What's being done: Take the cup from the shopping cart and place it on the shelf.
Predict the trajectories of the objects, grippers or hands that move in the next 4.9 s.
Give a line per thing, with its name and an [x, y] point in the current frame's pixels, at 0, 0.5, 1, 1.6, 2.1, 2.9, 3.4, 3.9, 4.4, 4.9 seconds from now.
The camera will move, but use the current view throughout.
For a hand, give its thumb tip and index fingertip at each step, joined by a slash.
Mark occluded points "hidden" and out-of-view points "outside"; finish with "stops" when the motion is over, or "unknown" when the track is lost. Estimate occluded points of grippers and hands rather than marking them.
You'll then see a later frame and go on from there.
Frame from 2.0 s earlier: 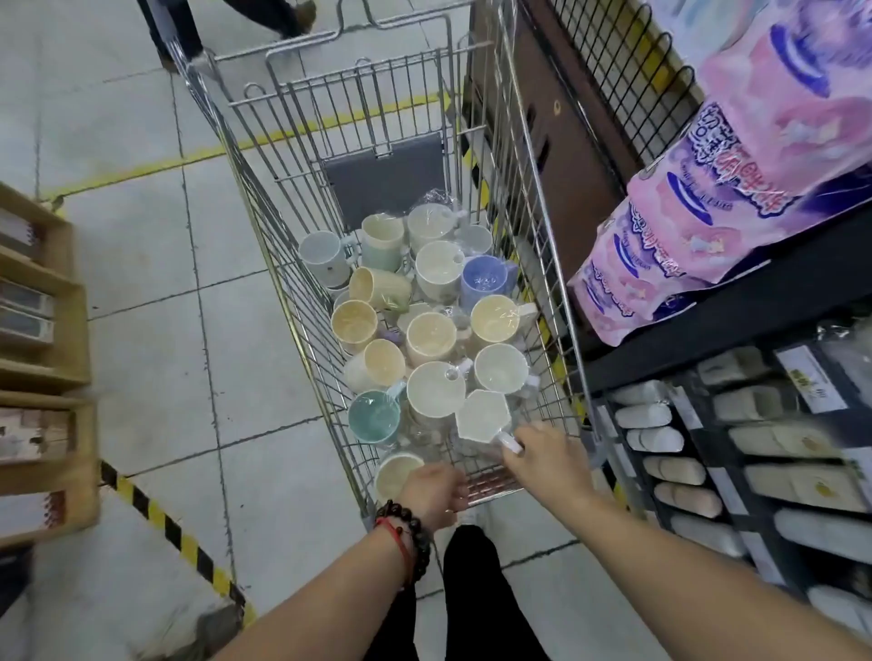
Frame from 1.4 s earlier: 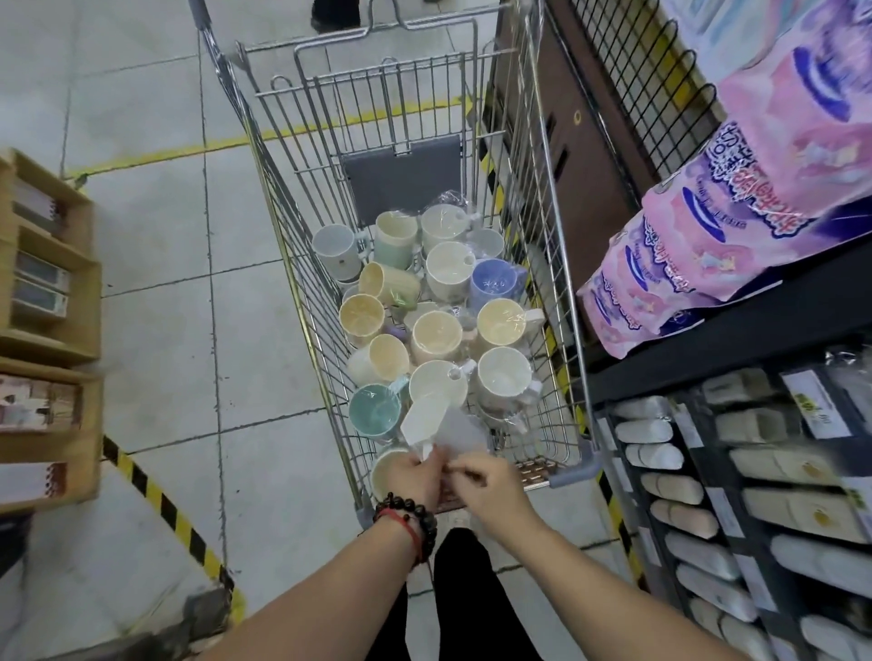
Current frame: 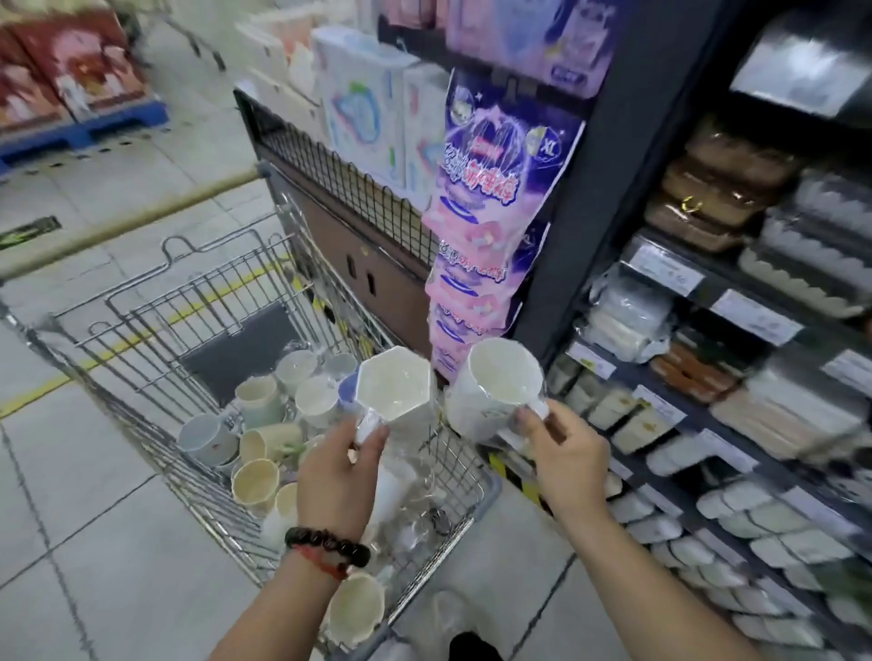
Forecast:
white hexagonal mug: [396, 395] [596, 339] outside outside outside outside outside outside outside outside
tall white mug with black marking: [493, 388] [768, 403] outside outside outside outside outside outside outside outside
left hand: [381, 427]/[368, 447] [591, 358]/[559, 352] outside outside outside outside outside outside outside outside
right hand: [522, 408]/[524, 419] [837, 451]/[813, 471] outside outside outside outside outside outside outside outside

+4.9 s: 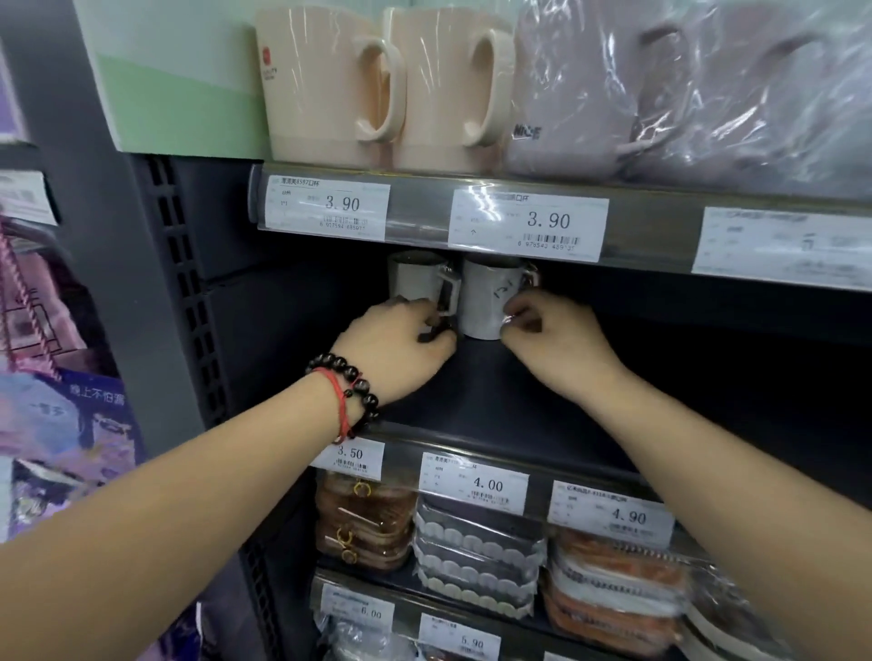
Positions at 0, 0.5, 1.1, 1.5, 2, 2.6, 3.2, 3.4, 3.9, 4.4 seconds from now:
left hand: [455, 331]/[438, 328] outside/[242, 628] unknown
right hand: [505, 329]/[499, 317] [348, 616]/[335, 582] outside outside outside outside outside outside outside outside

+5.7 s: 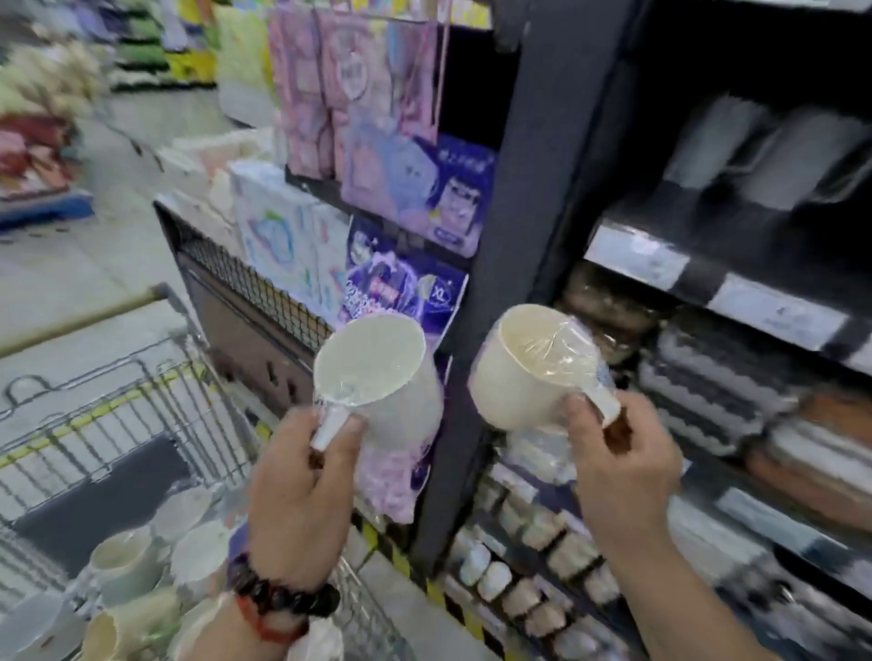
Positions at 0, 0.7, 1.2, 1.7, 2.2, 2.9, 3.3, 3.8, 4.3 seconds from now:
wide white mug with black marking: [380, 382] [825, 149] [746, 140] [740, 141] [746, 138] [751, 147] stops
cream mug with thin curved handle: [534, 365] outside [823, 180] [831, 180] [823, 177] [860, 172] stops
left hand: [358, 413]/[339, 452] [850, 121]/[784, 150] [793, 157]/[748, 158] [802, 194]/[780, 191] [815, 195]/[789, 193] [504, 336]/[476, 326] [188, 562]/[172, 550] outside outside
right hand: [567, 398]/[579, 422] outside outside outside outside [530, 329]/[513, 315] [299, 512]/[287, 499] [241, 616]/[232, 601] [243, 622]/[237, 597]

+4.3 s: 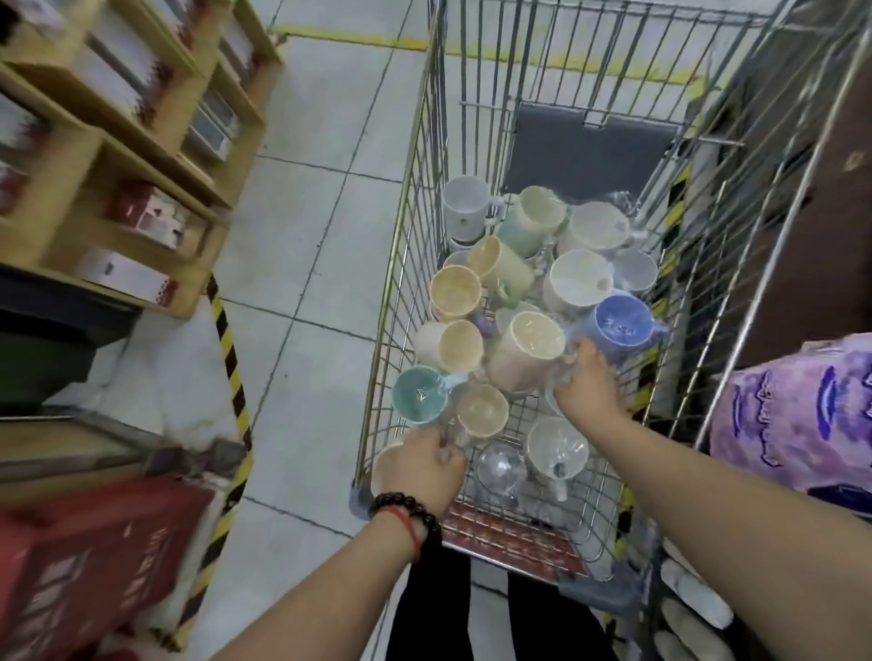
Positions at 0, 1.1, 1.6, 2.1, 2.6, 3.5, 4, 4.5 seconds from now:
tall beige mug: [526, 350] [512, 382] [504, 406] [501, 399] [526, 342] hidden hidden hidden
blue mug: [617, 327] [617, 327] [613, 328] [583, 337] [644, 330] hidden hidden hidden
left hand: [458, 441]/[450, 441] [528, 427]/[529, 425] [504, 432]/[497, 420] [505, 411]/[502, 411] [527, 369]/[521, 384] unknown
right hand: [555, 374]/[569, 350] [529, 408]/[549, 384] [633, 339]/[661, 299] [612, 352]/[615, 323] [679, 365]/[684, 375] unknown

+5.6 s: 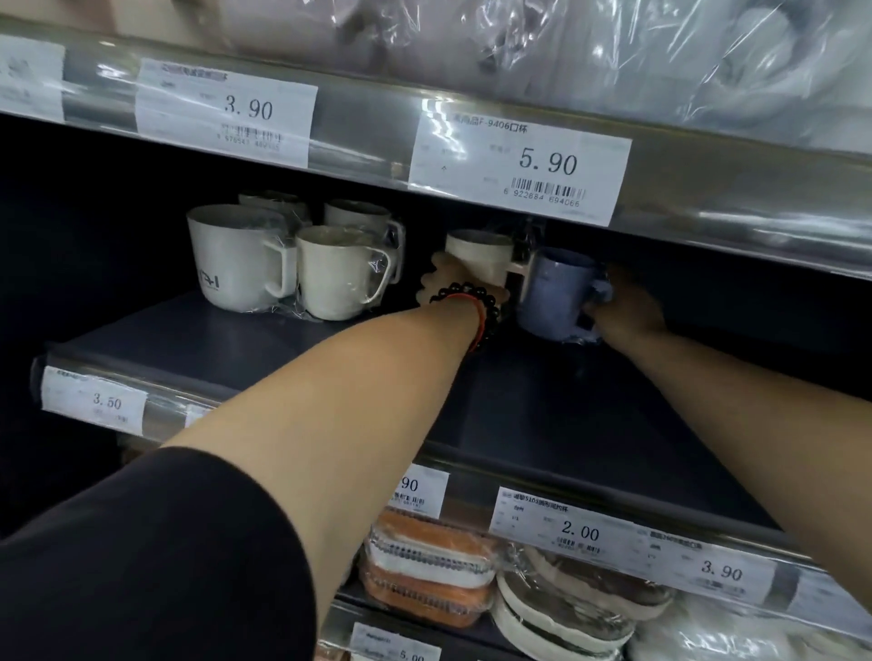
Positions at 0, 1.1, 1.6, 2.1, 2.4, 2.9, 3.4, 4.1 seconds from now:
tall beige mug: [480, 260] [465, 252] [462, 244] [455, 241] [458, 243] [463, 242] [462, 242] hidden
blue mug: [557, 294] [538, 274] [541, 270] [528, 267] [533, 269] [541, 269] [540, 269] hidden
left hand: [513, 295]/[446, 266] [483, 286]/[431, 258] [469, 281]/[430, 253] [467, 274]/[423, 248] [460, 278]/[428, 251] [471, 276]/[429, 249] [497, 304]/[479, 291] outside
right hand: [589, 297]/[592, 274] [534, 304]/[580, 260] [563, 291]/[579, 252] [545, 292]/[557, 249] [564, 294]/[568, 249] [563, 290]/[578, 257] [537, 302]/[541, 276] outside

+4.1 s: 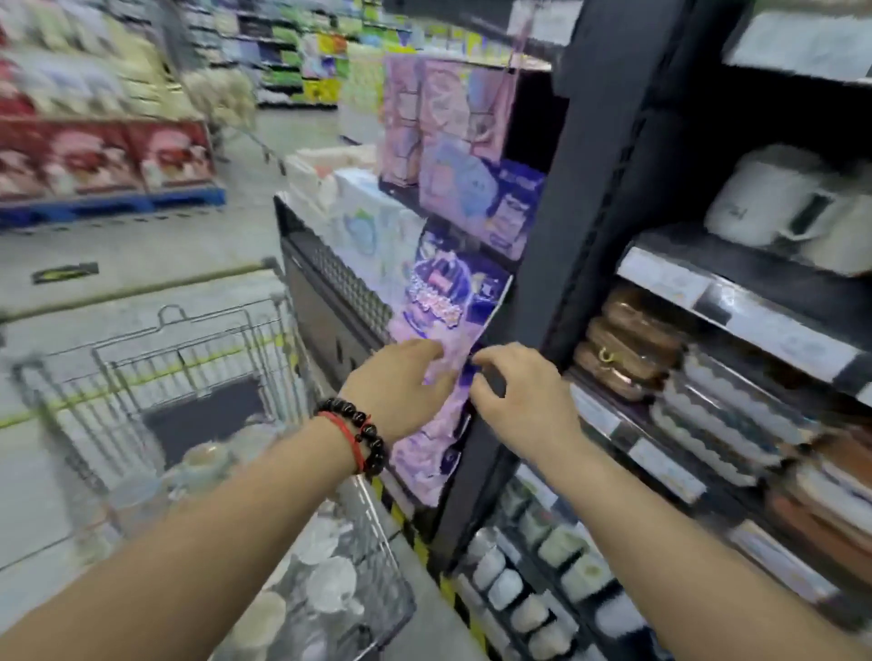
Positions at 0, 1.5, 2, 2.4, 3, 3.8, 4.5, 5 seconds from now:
cream mug with yellowish interior: hidden [190, 605] [228, 556] [265, 567] [263, 596] [258, 596] [432, 365] outside
teal mug: hidden [179, 651] [179, 651] [179, 651] [179, 651] [202, 539] [546, 375] outside
left hand: [453, 368]/[441, 363] outside/[188, 645] [238, 619]/[243, 607] [274, 609]/[278, 591] [272, 620]/[268, 624] [247, 626]/[244, 626] [414, 386]/[398, 412] outside/[871, 330]
right hand: [477, 378]/[472, 368] [221, 605]/[220, 594] [242, 575]/[256, 571] [269, 593]/[282, 598] [246, 564]/[232, 560] [236, 543]/[238, 530] [586, 402]/[591, 406] outside

